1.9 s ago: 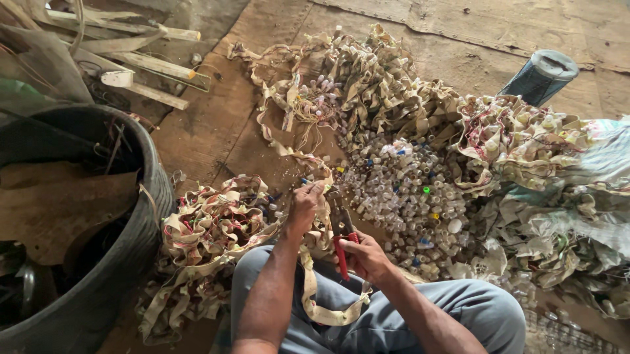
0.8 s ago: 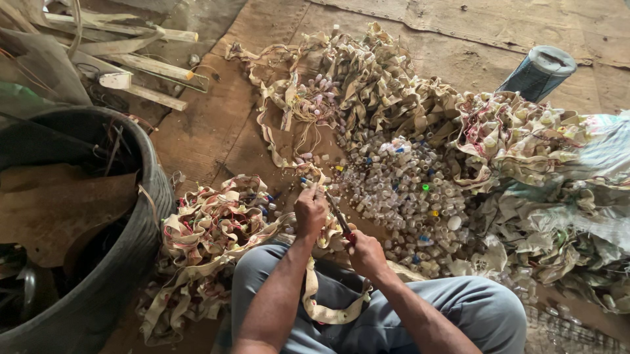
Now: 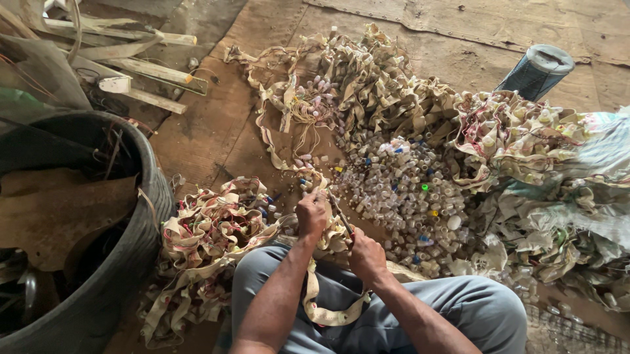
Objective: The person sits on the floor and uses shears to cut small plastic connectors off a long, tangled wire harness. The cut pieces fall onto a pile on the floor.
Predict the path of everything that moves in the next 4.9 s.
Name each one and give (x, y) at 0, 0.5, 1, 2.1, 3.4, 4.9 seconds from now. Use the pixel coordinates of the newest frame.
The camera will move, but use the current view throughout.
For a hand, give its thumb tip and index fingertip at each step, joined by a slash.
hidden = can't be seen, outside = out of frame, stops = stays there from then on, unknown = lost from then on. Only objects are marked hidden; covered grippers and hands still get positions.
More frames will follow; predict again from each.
red-handled shears: (344, 220) (348, 219) (350, 218) (356, 216) (360, 213) (349, 202)
left hand: (324, 190)/(319, 186) (327, 192)/(323, 186) (321, 191)/(322, 187) (322, 196)/(326, 188) (324, 193)/(333, 196) (310, 185)/(312, 188)
right hand: (349, 240)/(355, 237) (355, 238)/(358, 220) (364, 238)/(362, 216) (349, 226)/(350, 237) (353, 220)/(353, 220) (360, 219)/(357, 205)

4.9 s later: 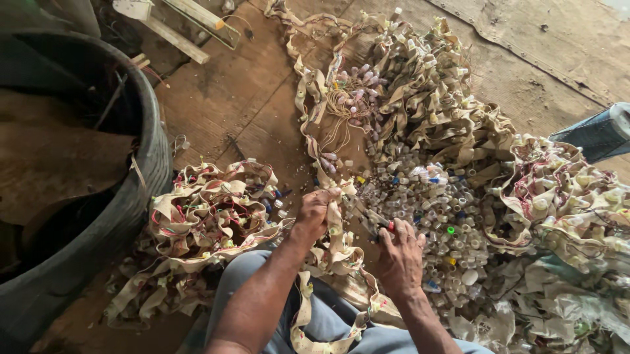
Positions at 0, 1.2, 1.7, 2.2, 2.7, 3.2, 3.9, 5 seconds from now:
red-handled shears: (376, 222) (360, 246) (364, 237) (365, 228) (364, 226) (373, 226) (378, 224) (366, 228)
long beige wire harness strip: (334, 205) (338, 202) (332, 188) (336, 191) (340, 192) (343, 194) stops
right hand: (382, 244)/(384, 228) (368, 278)/(362, 266) (367, 268)/(359, 252) (368, 249)/(366, 235) (369, 249)/(368, 236) (377, 247)/(375, 236) (391, 247)/(388, 232) (373, 237)/(377, 241)

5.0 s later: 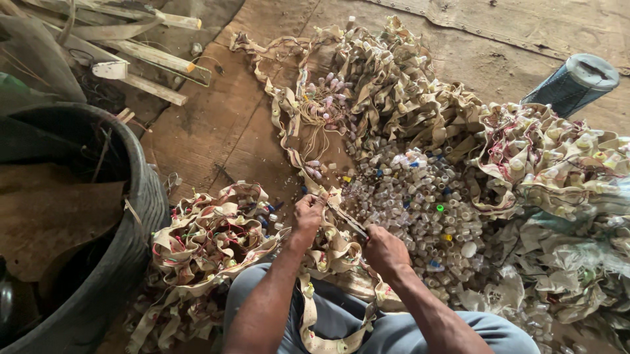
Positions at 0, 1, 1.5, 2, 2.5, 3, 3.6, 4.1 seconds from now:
red-handled shears: (354, 225) (343, 227) (343, 237) (341, 237) (344, 231) (351, 229) (369, 220) (372, 229)
left hand: (326, 194)/(323, 207) (318, 189)/(322, 196) (317, 188)/(314, 197) (322, 192)/(316, 201) (327, 196)/(321, 201) (329, 195)/(325, 201) (321, 205)/(322, 190) (328, 198)/(330, 195)
right hand: (363, 233)/(368, 236) (340, 244)/(347, 258) (347, 253)/(345, 257) (347, 252)/(343, 257) (349, 250)/(351, 246) (347, 242)/(348, 249) (359, 235)/(357, 236) (366, 236)/(356, 232)

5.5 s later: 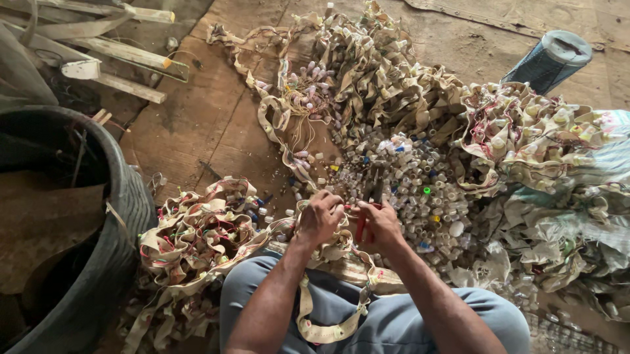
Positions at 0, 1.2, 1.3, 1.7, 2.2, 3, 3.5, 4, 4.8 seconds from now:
red-handled shears: (372, 202) (348, 221) (348, 221) (348, 221) (347, 220) (368, 210) (358, 209) (363, 203) (353, 202)
long beige wire harness strip: (327, 204) (322, 197) (322, 197) (322, 198) (322, 198) (320, 199) (328, 206) (339, 212) (333, 210)
left hand: (339, 205)/(339, 203) (325, 191)/(325, 189) (325, 192)/(326, 189) (325, 193)/(325, 191) (329, 196)/(327, 190) (326, 194)/(326, 189) (325, 205)/(331, 208) (333, 215)/(336, 217) (333, 210)/(333, 208)
right hand: (362, 203)/(365, 205) (350, 244)/(346, 219) (348, 243)/(342, 217) (348, 245)/(346, 218) (348, 244)/(344, 219) (357, 216)/(361, 228) (351, 213)/(348, 211) (351, 205)/(351, 199) (341, 212)/(341, 211)

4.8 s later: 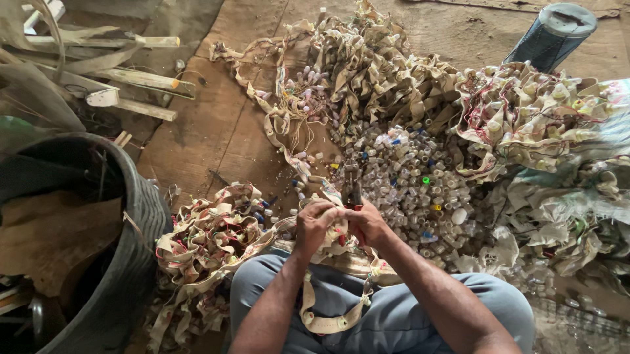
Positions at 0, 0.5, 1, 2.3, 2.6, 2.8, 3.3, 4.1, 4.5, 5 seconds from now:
red-handled shears: (353, 200) (352, 208) (360, 208) (347, 214) (348, 216) (347, 215) (370, 197) (358, 202) (329, 215) (367, 195)
long beige wire harness strip: (335, 209) (330, 210) (329, 212) (313, 200) (313, 199) (313, 199) (319, 201) (334, 213) (319, 206) (333, 206)
left hand: (334, 210)/(334, 208) (323, 196)/(329, 198) (324, 204)/(331, 191) (316, 197)/(311, 194) (317, 198)/(313, 194) (317, 198)/(313, 194) (319, 197)/(316, 193) (313, 205)/(314, 200) (326, 202)/(329, 206) (333, 209)/(336, 209)
right hand: (342, 211)/(343, 210) (338, 213)/(339, 210) (354, 212)/(355, 209) (358, 231)/(359, 228) (360, 236)/(360, 231) (358, 237)/(362, 227) (362, 206)/(365, 213) (346, 219)/(350, 217) (336, 240)/(331, 223) (346, 210)/(358, 205)

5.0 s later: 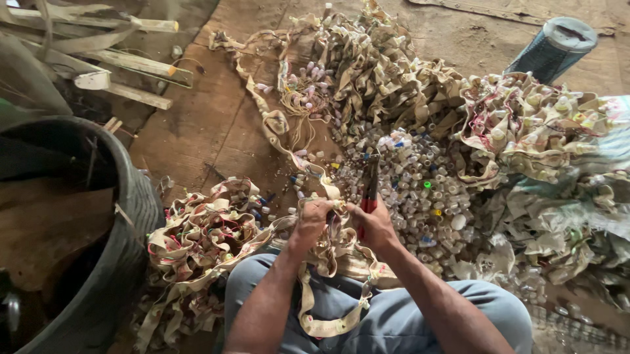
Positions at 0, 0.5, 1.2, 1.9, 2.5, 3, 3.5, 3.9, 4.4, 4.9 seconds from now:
red-handled shears: (370, 195) (366, 192) (363, 200) (339, 220) (337, 222) (339, 222) (350, 209) (354, 207) (373, 193) (373, 194)
long beige wire harness strip: (334, 204) (336, 203) (316, 198) (299, 189) (301, 191) (304, 191) (302, 191) (321, 194) (348, 208) (345, 207)
left hand: (332, 207)/(336, 207) (345, 206)/(350, 209) (329, 198)/(327, 196) (310, 190)/(306, 184) (311, 192)/(306, 186) (314, 195)/(311, 189) (314, 192)/(311, 190) (323, 203)/(328, 196) (340, 227)/(348, 219) (351, 210)/(344, 225)
right hand: (348, 208)/(359, 204) (347, 206)/(357, 202) (356, 209)/(358, 205) (341, 240)/(340, 236) (337, 243)/(333, 232) (344, 244)/(339, 234) (344, 221)/(348, 230) (349, 215)/(350, 218) (358, 203)/(367, 198) (358, 205)/(365, 200)

